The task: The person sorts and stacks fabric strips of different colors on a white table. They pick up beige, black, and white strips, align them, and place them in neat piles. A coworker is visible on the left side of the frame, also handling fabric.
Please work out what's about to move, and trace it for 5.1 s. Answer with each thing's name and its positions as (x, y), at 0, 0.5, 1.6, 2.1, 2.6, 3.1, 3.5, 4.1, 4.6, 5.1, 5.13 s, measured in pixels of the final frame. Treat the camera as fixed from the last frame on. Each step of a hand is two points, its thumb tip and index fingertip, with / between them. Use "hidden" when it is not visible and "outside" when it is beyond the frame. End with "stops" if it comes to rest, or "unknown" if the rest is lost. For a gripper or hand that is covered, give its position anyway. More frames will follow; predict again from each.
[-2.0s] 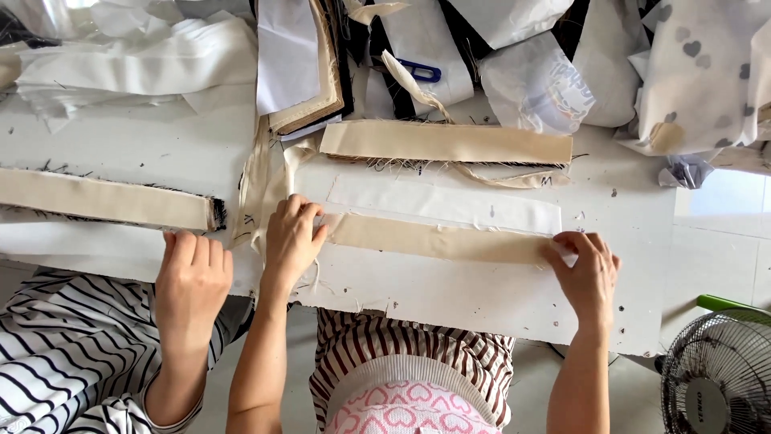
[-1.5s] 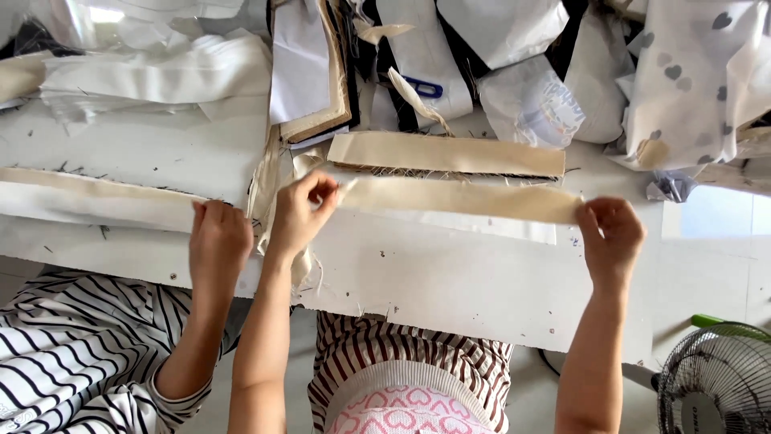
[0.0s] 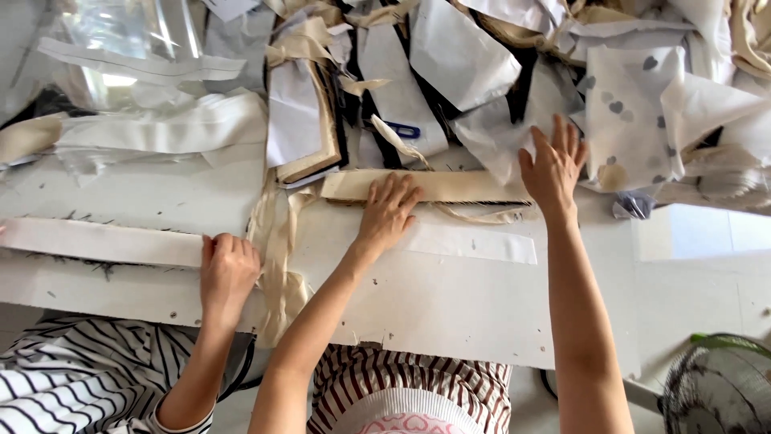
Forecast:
stack of beige and black fabric strips: (431, 189) (431, 189) (423, 189) (424, 195) (523, 138) (582, 121) (531, 137) (450, 197) (442, 190) stops
thin white fabric strip: (448, 242) (448, 242) (448, 242) (448, 242) (448, 242) (448, 242) (448, 242) (448, 242) (486, 240) (444, 240) (442, 243)
left hand: (410, 217)/(419, 192) (338, 203)/(343, 184) (335, 193)/(349, 174) (346, 191)/(346, 152) (424, 212)/(423, 165) (474, 212)/(467, 137) (394, 231)/(402, 211) (375, 194)/(371, 178) (388, 205)/(390, 192) (377, 253)/(371, 238) (374, 246)/(369, 233)
right hand: (521, 153)/(533, 129) (390, 204)/(383, 189) (371, 208)/(366, 190) (362, 184)/(361, 165) (542, 117)/(546, 78) (623, 81)/(671, 37) (591, 99)/(641, 62) (523, 195)/(529, 196) (432, 237)/(432, 226) (403, 278)/(400, 259) (414, 265)/(413, 253)

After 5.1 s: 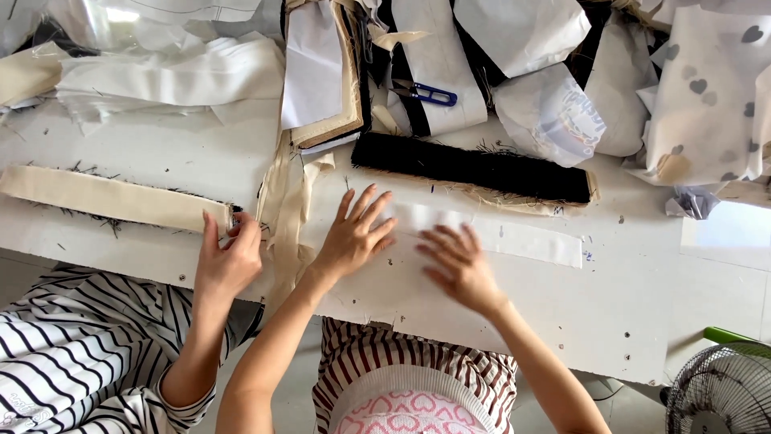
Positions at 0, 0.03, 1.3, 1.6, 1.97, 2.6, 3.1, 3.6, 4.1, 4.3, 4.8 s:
thin white fabric strip: (472, 231) (470, 234) (470, 234) (470, 234) (470, 234) (470, 234) (470, 234) (474, 235) (464, 280) stops
black fabric strip: hidden hidden (480, 187) (478, 228) (459, 281) (468, 281) (458, 272) (458, 272) (458, 272) hidden hidden
left hand: (396, 234)/(391, 217) (394, 227)/(389, 211) (376, 159)/(377, 157) (377, 206)/(375, 206) (374, 260)/(370, 261) (364, 260)/(363, 259) (351, 227)/(349, 226) (365, 213)/(363, 214) (352, 257)/(350, 248) stops
right hand: (422, 265)/(421, 245) (435, 253)/(436, 240) (582, 216)/(591, 211) (603, 263)/(609, 255) (559, 305)/(556, 295) (562, 305)/(578, 287) (581, 270)/(587, 265) (587, 263)/(591, 261) (571, 307)/(588, 295) (568, 305)/(582, 293) (562, 308)/(578, 292)

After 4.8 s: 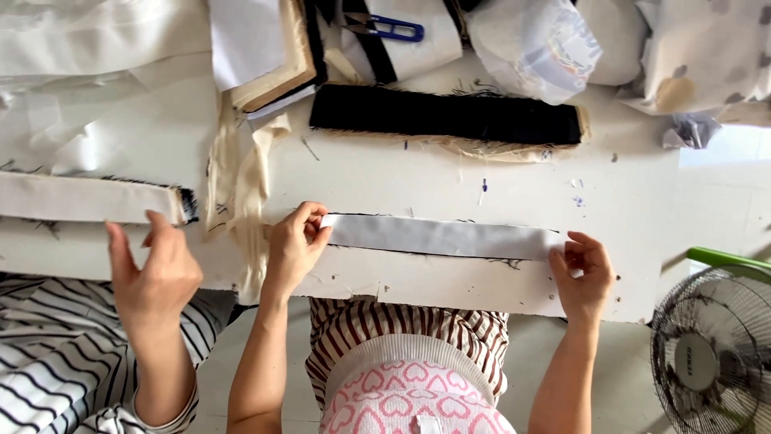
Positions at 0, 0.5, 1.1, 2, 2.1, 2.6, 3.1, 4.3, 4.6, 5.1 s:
thin white fabric strip: (443, 237) (444, 234) (448, 235) (428, 248) stops
black fabric strip: hidden hidden hidden hidden hidden (450, 114) (449, 129) (461, 160) (468, 163) (486, 177)
left hand: (329, 232)/(326, 217) (325, 231)/(323, 216) (321, 220)/(322, 214) (330, 213)/(328, 204) (341, 203)/(340, 193) (377, 137)/(373, 100) (339, 136)/(328, 121) (336, 137)/(346, 132) (342, 137)/(355, 126) (350, 164)/(353, 158)
right hand: (553, 255)/(569, 237) (555, 253)/(570, 234) (581, 247)/(582, 234) (553, 231)/(550, 222) (531, 221)/(527, 211) (509, 148)/(517, 121) (555, 132)/(561, 120) (578, 191)/(577, 188) (588, 200)/(586, 195) (606, 208)/(609, 203)

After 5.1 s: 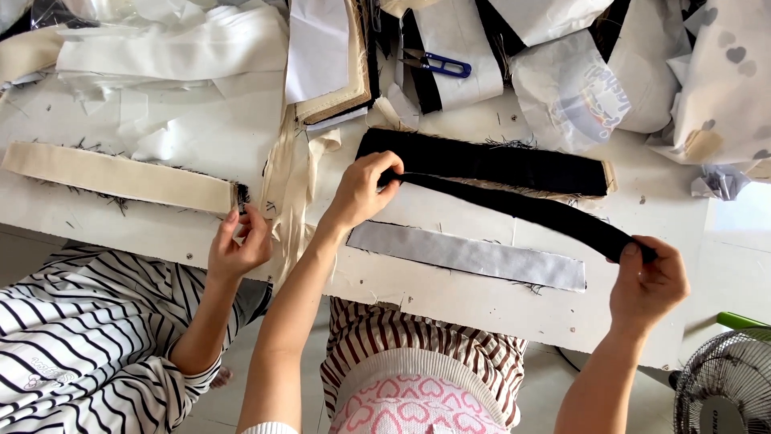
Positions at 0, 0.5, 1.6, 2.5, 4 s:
black fabric strip: (518, 205) (488, 253) (470, 258) stops
left hand: (394, 180)/(398, 174) (374, 230)/(373, 226) (360, 234)/(357, 233) stops
right hand: (633, 247)/(635, 242) (602, 273)/(611, 268) (587, 279)/(593, 276) stops

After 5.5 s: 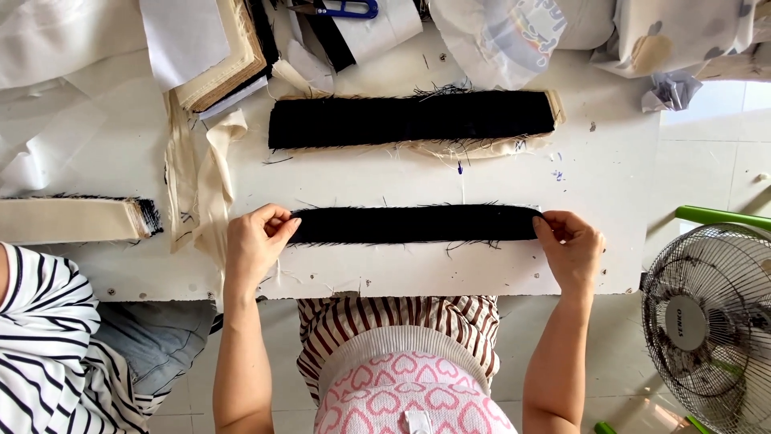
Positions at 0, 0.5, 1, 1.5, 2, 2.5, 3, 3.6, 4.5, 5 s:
black fabric strip: (414, 223) (414, 223) (414, 221) (424, 210) stops
left hand: (295, 224)/(291, 224) (297, 223)/(290, 224) (297, 223)/(292, 225) (287, 208)/(286, 227) (259, 196)/(259, 199) (235, 63)/(234, 67) (330, 66)/(333, 68) (312, 86)/(316, 83) (85, 24)/outside (98, 25)/(94, 11)
right hand: (538, 222)/(542, 217) (548, 217)/(545, 214) (548, 213)/(546, 209) (575, 207)/(565, 206) (586, 202)/(566, 215) (583, 202)/(553, 227) (578, 201)/(552, 226) (575, 203)/(549, 227) (575, 199)/(551, 219) unknown

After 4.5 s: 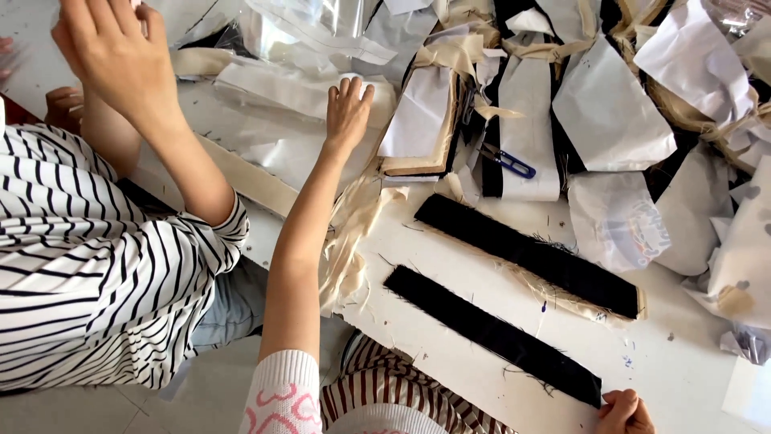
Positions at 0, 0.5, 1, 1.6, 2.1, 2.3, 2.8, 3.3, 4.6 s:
bundle of white fabric strips: (307, 96) (303, 96) (297, 95) (292, 92) (283, 116) (269, 121) (448, 206) (512, 297) (491, 285)
left hand: (357, 104)/(366, 92) (362, 107)/(366, 101) (358, 103)/(363, 92) (357, 126)/(364, 114) (318, 149)/(358, 153) (293, 150)/(339, 134) (349, 172)/(363, 160) (436, 250)/(434, 235) (548, 326)/(559, 321)

